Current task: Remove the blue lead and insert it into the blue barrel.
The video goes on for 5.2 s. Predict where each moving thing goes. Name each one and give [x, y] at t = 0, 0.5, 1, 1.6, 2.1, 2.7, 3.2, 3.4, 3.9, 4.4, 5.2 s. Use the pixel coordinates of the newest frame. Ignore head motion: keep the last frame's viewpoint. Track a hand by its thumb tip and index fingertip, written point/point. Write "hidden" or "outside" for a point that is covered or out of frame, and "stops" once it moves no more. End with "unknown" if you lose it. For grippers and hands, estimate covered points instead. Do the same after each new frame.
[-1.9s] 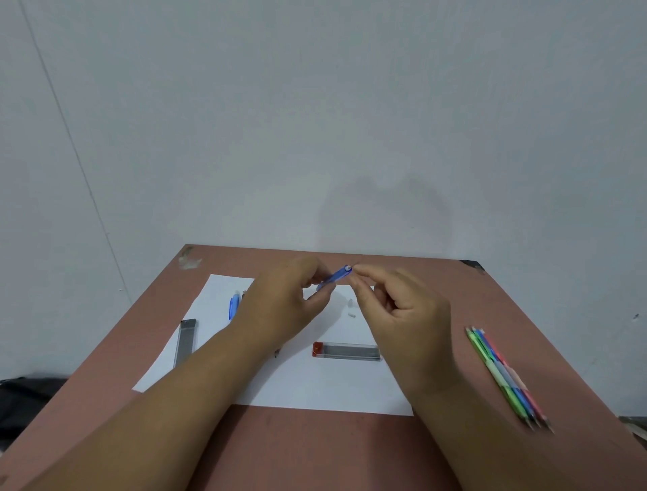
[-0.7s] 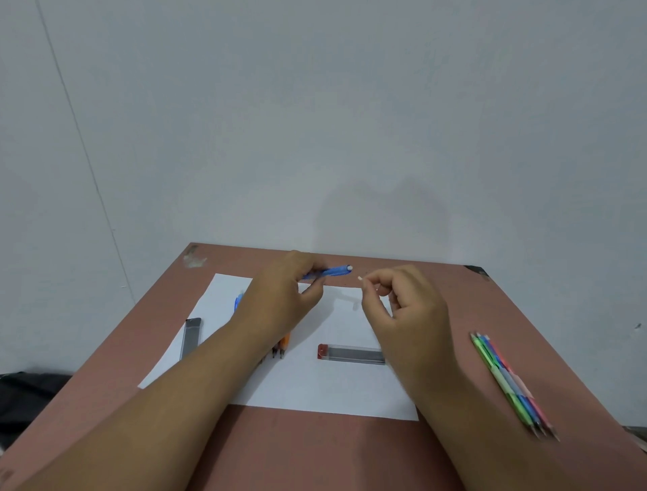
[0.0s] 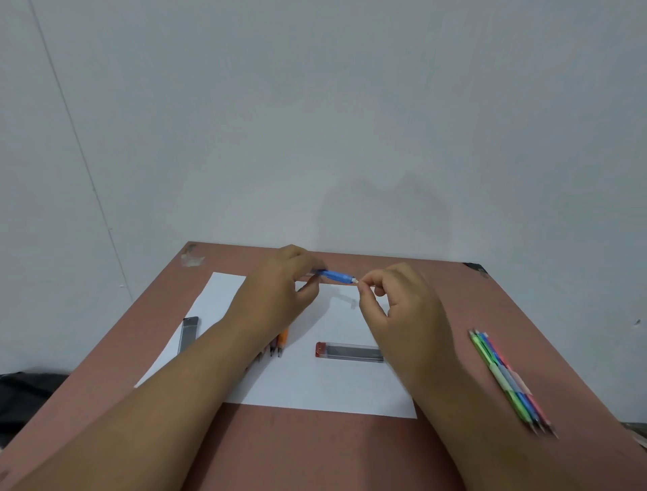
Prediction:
blue mechanical pencil: [319, 272] [324, 282] [316, 273] [319, 275] [322, 276] [329, 278] [383, 285] [415, 288] [427, 290] stops
clear pencil end cap: [355, 304] [355, 304] [360, 288] [367, 268] [364, 273] hidden hidden hidden hidden hidden hidden
left hand: [314, 277]/[326, 267] [315, 281]/[325, 276] [313, 272]/[323, 264] [314, 275]/[324, 267] [316, 277]/[323, 270] [321, 282]/[329, 270] [375, 293]/[376, 301] [355, 260]/[373, 303] [345, 246]/[385, 306] [341, 257]/[381, 313] [352, 283]/[380, 311]
right hand: [370, 285]/[367, 292] [367, 289]/[364, 296] [355, 302]/[347, 288] [380, 269]/[372, 263] [374, 273]/[368, 270] [376, 272]/[371, 270] [419, 252]/[392, 262] [467, 252]/[440, 266] [469, 264]/[458, 282] [462, 266]/[455, 282] [464, 267]/[455, 282]

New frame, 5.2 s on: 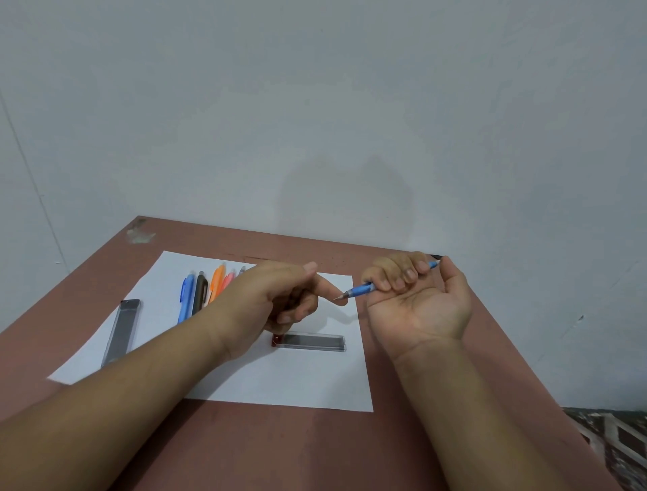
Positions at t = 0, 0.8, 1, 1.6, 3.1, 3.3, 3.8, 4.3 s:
left hand: [314, 268]/[342, 299] [312, 279]/[341, 300] [314, 280]/[343, 303] [316, 286]/[342, 301] stops

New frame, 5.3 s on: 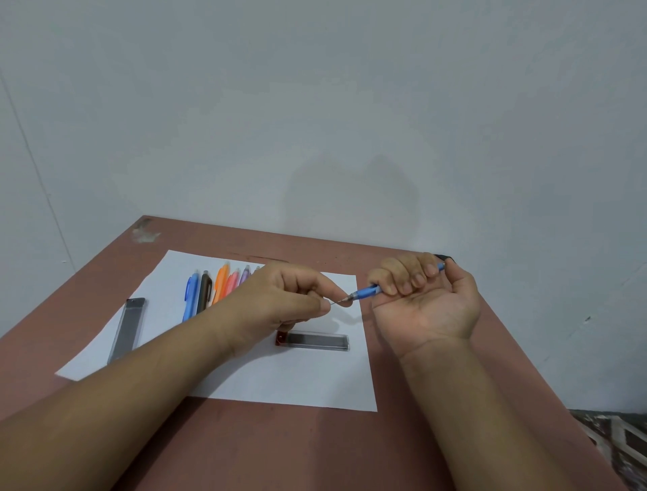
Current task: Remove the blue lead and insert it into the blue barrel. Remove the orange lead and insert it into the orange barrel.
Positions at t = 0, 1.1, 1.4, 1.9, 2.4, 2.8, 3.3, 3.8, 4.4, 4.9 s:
blue mechanical pencil: [395, 282] [375, 254] [375, 267] [521, 333] [511, 366] [532, 333] [480, 364] [474, 374] stops
clear pencil end cap: hidden [414, 218] [382, 210] [538, 279] [502, 315] hidden hidden hidden hidden hidden
left hand: [327, 304]/[350, 300] [330, 292]/[338, 298] [364, 324]/[366, 325] [455, 401]/[447, 361] [493, 406]/[462, 360] [487, 403]/[462, 350] [486, 402]/[459, 348] [467, 405]/[449, 347] [247, 331]/[237, 296] [210, 317]/[207, 300]
right hand: [436, 260]/[431, 276] [385, 240]/[368, 229] [376, 250]/[365, 251] [520, 322]/[521, 320] [514, 350]/[508, 352] [533, 340]/[542, 335] [493, 369]/[501, 385] [491, 361]/[501, 394] [392, 319]/[384, 326] [274, 301]/[240, 281]

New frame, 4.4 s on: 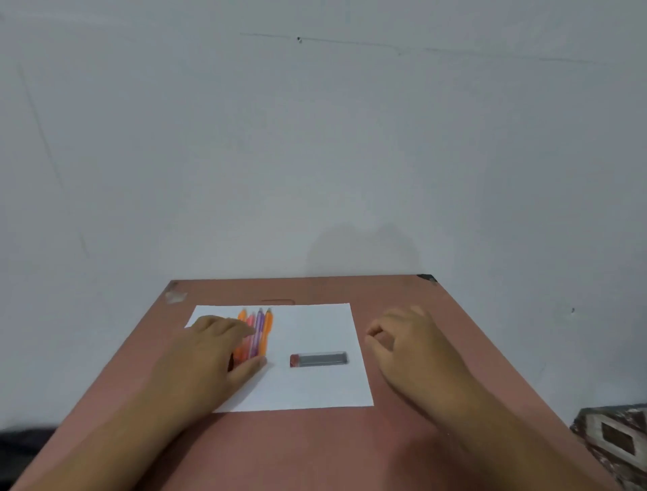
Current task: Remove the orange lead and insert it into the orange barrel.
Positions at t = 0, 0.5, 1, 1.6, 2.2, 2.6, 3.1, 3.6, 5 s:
orange mechanical pencil: [265, 335] [265, 335] [266, 342] [278, 322] [283, 297] [266, 301] stops
clear pencil end cap: hidden hidden hidden hidden hidden [312, 299] [312, 322] stops
small white pencil eraser: hidden hidden hidden hidden hidden [302, 299] [296, 295] [301, 301] [315, 336]
left hand: [266, 356]/[255, 332] [237, 350]/[233, 339] [237, 345]/[226, 343] [224, 334]/[225, 332] [262, 298]/[270, 298] [252, 303]/[258, 302] [246, 300]/[252, 296] [252, 304]/[256, 303] [254, 304]/[259, 301]
right hand: [372, 331]/[368, 338] [284, 333]/[256, 321] [275, 339]/[260, 340] [290, 315]/[282, 321] [310, 298]/[312, 284] [317, 294]/[319, 277] [318, 319]/[307, 283] [310, 304]/[303, 297] [321, 318]/[313, 322]

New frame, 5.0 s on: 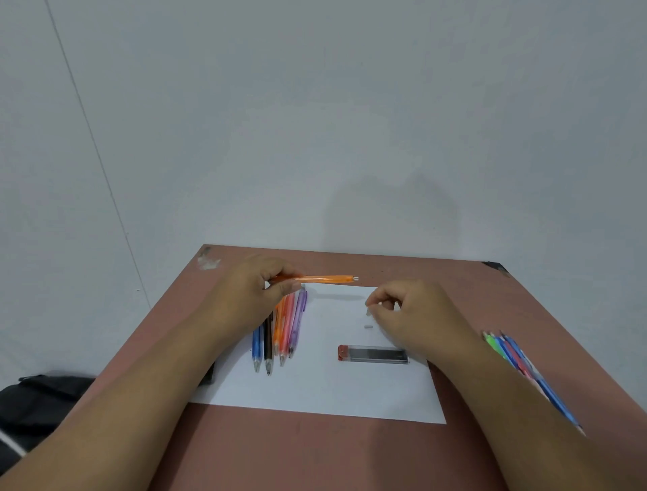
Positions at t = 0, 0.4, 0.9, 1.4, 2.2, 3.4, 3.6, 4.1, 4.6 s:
orange mechanical pencil: [313, 279] [325, 286] [369, 286] [365, 296] stops
black-capped lead case with blue label: [208, 375] [208, 375] [208, 375] [210, 350] [252, 318] [340, 285] [341, 282] [336, 297] [358, 276]
left hand: [298, 281]/[304, 278] [309, 285]/[317, 283] [294, 272]/[297, 269] [237, 304]/[206, 305] [272, 291]/[268, 276] [318, 268]/[326, 258] [319, 270]/[326, 254] [312, 268]/[322, 251] [304, 253]/[328, 256]
right hand: [377, 306]/[367, 310] [358, 291]/[352, 284] [402, 282]/[394, 283] [396, 294]/[392, 282] [374, 290]/[367, 280] [335, 311]/[333, 291] [337, 312]/[336, 288] [342, 305]/[325, 306] [362, 286]/[343, 276]

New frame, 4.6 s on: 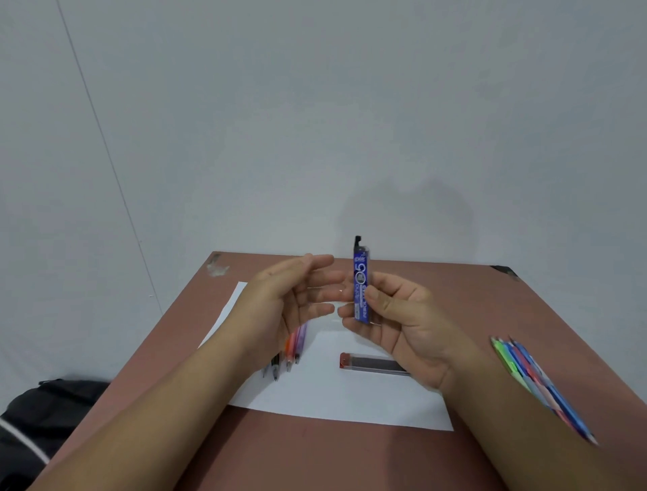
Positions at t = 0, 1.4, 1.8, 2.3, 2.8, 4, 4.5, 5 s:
black-capped lead case with blue label: [361, 282] [355, 290] [344, 276] [347, 275] [345, 276] [343, 282] [343, 277] [350, 273]
left hand: [309, 260]/[332, 263] [299, 251]/[346, 297] [294, 249]/[343, 295] [291, 249]/[340, 295] [294, 249]/[341, 297] [296, 252]/[343, 297] [296, 251]/[342, 297] [303, 257]/[332, 286]
right hand: [366, 292]/[347, 282] [401, 297]/[348, 249] [392, 268]/[333, 244] [390, 267]/[341, 253] [393, 263]/[340, 250] [397, 274]/[333, 247] [399, 277]/[337, 244] [399, 281]/[353, 258]

